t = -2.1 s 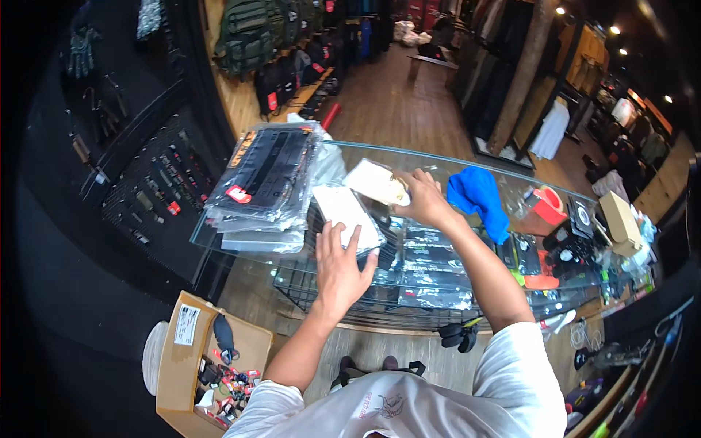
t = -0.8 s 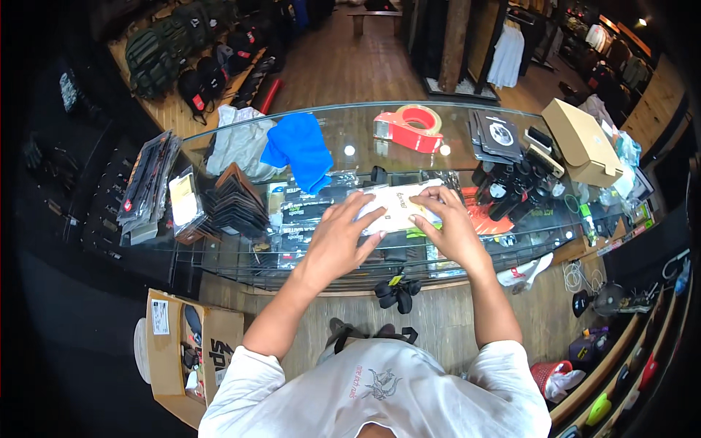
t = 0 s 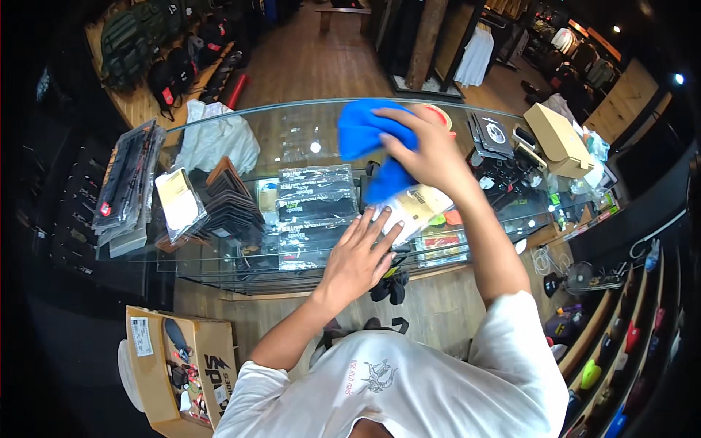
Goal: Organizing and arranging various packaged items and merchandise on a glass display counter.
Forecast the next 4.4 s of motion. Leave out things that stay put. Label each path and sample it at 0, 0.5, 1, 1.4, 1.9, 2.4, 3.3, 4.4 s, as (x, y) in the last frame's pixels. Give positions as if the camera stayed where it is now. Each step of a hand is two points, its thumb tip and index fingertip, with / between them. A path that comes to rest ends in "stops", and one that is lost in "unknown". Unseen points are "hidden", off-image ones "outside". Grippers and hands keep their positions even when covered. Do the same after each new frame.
white plastic-wrapped packet with orange and yellow label: (411, 212) (410, 212) (409, 209) (415, 207) (441, 194) (396, 208) (348, 184) (324, 157)
white plastic-wrapped packet with black and yellow label: (179, 203) (179, 203) (179, 203) (179, 203) (179, 203) (179, 203) (179, 203) (307, 225)
blue cloth: (376, 142) (448, 200) (455, 205) (511, 205) (397, 190) (436, 187) (481, 204) (474, 211)
left hand: (390, 257)/(399, 226) (391, 264)/(402, 234) (390, 254)/(397, 233) (382, 204)/(373, 189) (384, 248)/(386, 225) (386, 248)/(395, 220) (338, 225)/(334, 201) (272, 240)/(266, 226)
right hand: (380, 147)/(376, 122) (455, 193)/(452, 175) (462, 197)/(461, 183) (540, 202)/(531, 189) (399, 221)/(396, 194) (423, 206)/(423, 184) (493, 207)/(488, 194) (494, 213)/(484, 200)

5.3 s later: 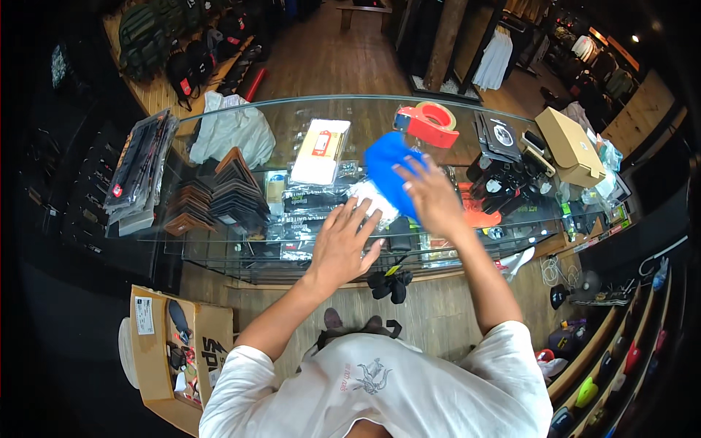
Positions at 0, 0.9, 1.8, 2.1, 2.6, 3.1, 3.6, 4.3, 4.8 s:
white plastic-wrapped packet with orange and yellow label: (321, 151) (321, 151) (321, 151) (321, 151) (321, 151) (321, 151) (321, 151) (322, 163) (358, 183)
white plastic-wrapped packet with black and yellow label: (372, 204) (394, 201) (426, 189) (382, 206) (422, 180) (388, 209) (347, 175) (322, 157) (354, 182)
blue cloth: (394, 171) (453, 186) (384, 189) (422, 196) (389, 196) (467, 188) (472, 195) stops
left hand: (378, 243)/(377, 213) (368, 245)/(378, 222) (373, 248)/(372, 223) (378, 248)/(381, 218) (366, 250)/(368, 230) (345, 242)/(352, 219) (331, 229)/(336, 203) (308, 192)/(317, 172) (281, 245)/(285, 238)
right hand: (403, 189)/(396, 171) (473, 183)/(471, 176) (380, 219)/(378, 193) (404, 209)/(404, 183) (390, 218)/(387, 193) (471, 194)/(474, 192) (354, 156)/(350, 152) (326, 141)/(347, 127) (381, 179)/(392, 160)

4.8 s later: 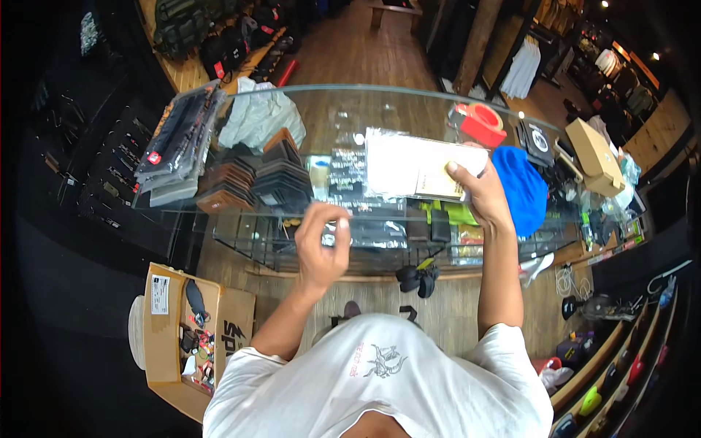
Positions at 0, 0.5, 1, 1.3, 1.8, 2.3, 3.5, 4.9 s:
white plastic-wrapped packet with orange and yellow label: (422, 170) (387, 299) (367, 313) (357, 291) (352, 255) hidden hidden hidden
white plastic-wrapped packet with black and yellow label: (424, 166) (388, 297) (366, 311) (357, 290) (352, 253) hidden hidden hidden
left hand: (346, 223)/(351, 216) (386, 302)/(385, 292) (364, 321)/(360, 310) (349, 298)/(352, 290) (343, 251)/(348, 244) (345, 213)/(353, 214) (368, 254)/(370, 251) (499, 270)/(501, 269)
right hand: (446, 167)/(452, 151) (414, 322)/(415, 309) (379, 332)/(378, 323) (366, 307)/(366, 298) (357, 261)/(358, 250) (362, 205)/(361, 200) (391, 249)/(390, 244) (527, 277)/(524, 273)

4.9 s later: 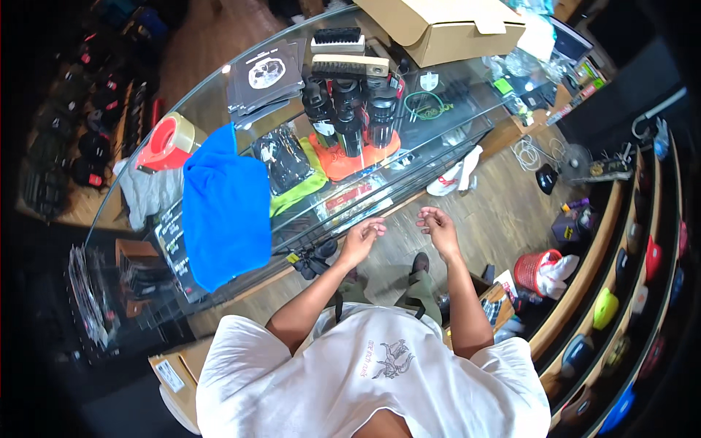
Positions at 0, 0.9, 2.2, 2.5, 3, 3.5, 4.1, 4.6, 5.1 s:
blue cloth: (226, 210) (226, 210) (226, 210) (226, 210) (226, 210) (226, 210) (219, 216) (131, 263) (134, 268)
stack of black air freshener packs: (265, 79) (265, 79) (265, 79) (263, 76) (268, 74) (255, 92) (311, 102) (307, 107) (276, 126)
left hand: (376, 227)/(383, 221) (403, 197)/(405, 188) (298, 226)/(293, 206) (260, 78)/(217, 82) (283, 70)/(261, 76) (269, 109)/(228, 98) (239, 185)/(207, 159) (137, 249)/(127, 234) (270, 170)/(219, 143)
right hand: (425, 216)/(421, 211) (473, 167)/(465, 163) (349, 75)/(344, 53) (352, 80)/(344, 55) (355, 90)/(344, 59) (281, 98)/(282, 58) (312, 107)/(317, 54) (305, 115)/(306, 76) (286, 152)/(279, 109)

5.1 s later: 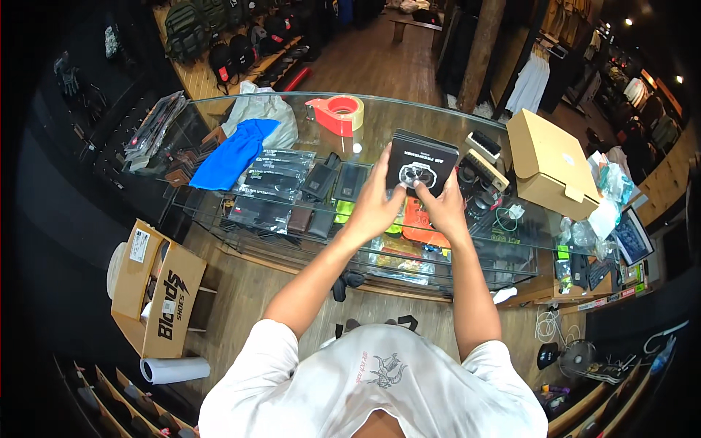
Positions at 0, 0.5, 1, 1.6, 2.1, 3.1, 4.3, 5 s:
stack of black air freshener packs: (419, 168) (309, 273) (288, 261) (295, 228) (298, 215) (302, 212) (318, 219) (324, 221)
left hand: (400, 187)/(385, 146) (305, 279)/(307, 265) (283, 263)/(286, 257) (288, 229)/(294, 225) (291, 214)/(296, 212) (295, 211)/(301, 209) (312, 218)/(317, 214) (318, 221)/(324, 218)
right hand: (414, 186)/(428, 159) (324, 279)/(321, 259) (330, 226)/(347, 223) (344, 202)/(354, 195) (319, 201)/(323, 181) (359, 192)/(375, 181) (386, 207)/(390, 213) (387, 212)/(390, 199)

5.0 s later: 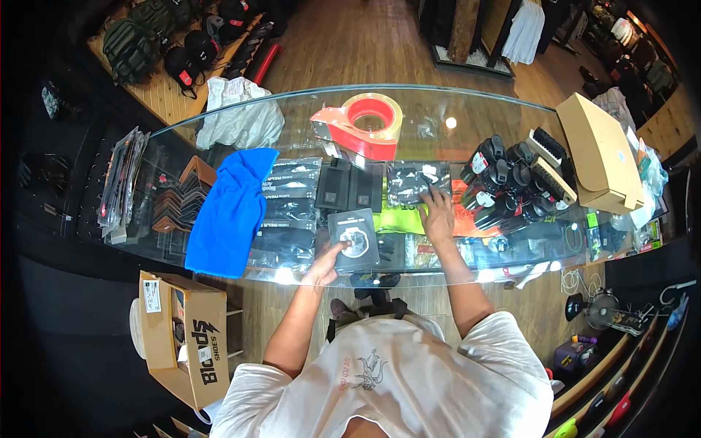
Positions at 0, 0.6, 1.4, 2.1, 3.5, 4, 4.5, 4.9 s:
stack of black air freshener packs: (354, 240) (343, 232) (315, 273) (327, 307) hidden hidden (393, 222) (399, 239)
black item in clear plastic bag: (417, 184) (415, 220) (380, 309) (367, 196) (350, 225) (350, 225) (331, 219) (286, 213)
left hand: (349, 244)/(352, 236) (335, 238)/(337, 227) (309, 277)/(315, 268) (321, 312)/(328, 298) (374, 242)/(373, 235) (369, 255)/(365, 244) (377, 259)/(375, 244) (395, 256)/(394, 240)
right hand: (421, 211)/(422, 195) (423, 230)/(458, 206) (413, 320)/(415, 306) (396, 258)/(412, 250) (415, 212)/(421, 193) (417, 318)/(408, 309) (351, 293)/(345, 247) (327, 311)/(316, 275)

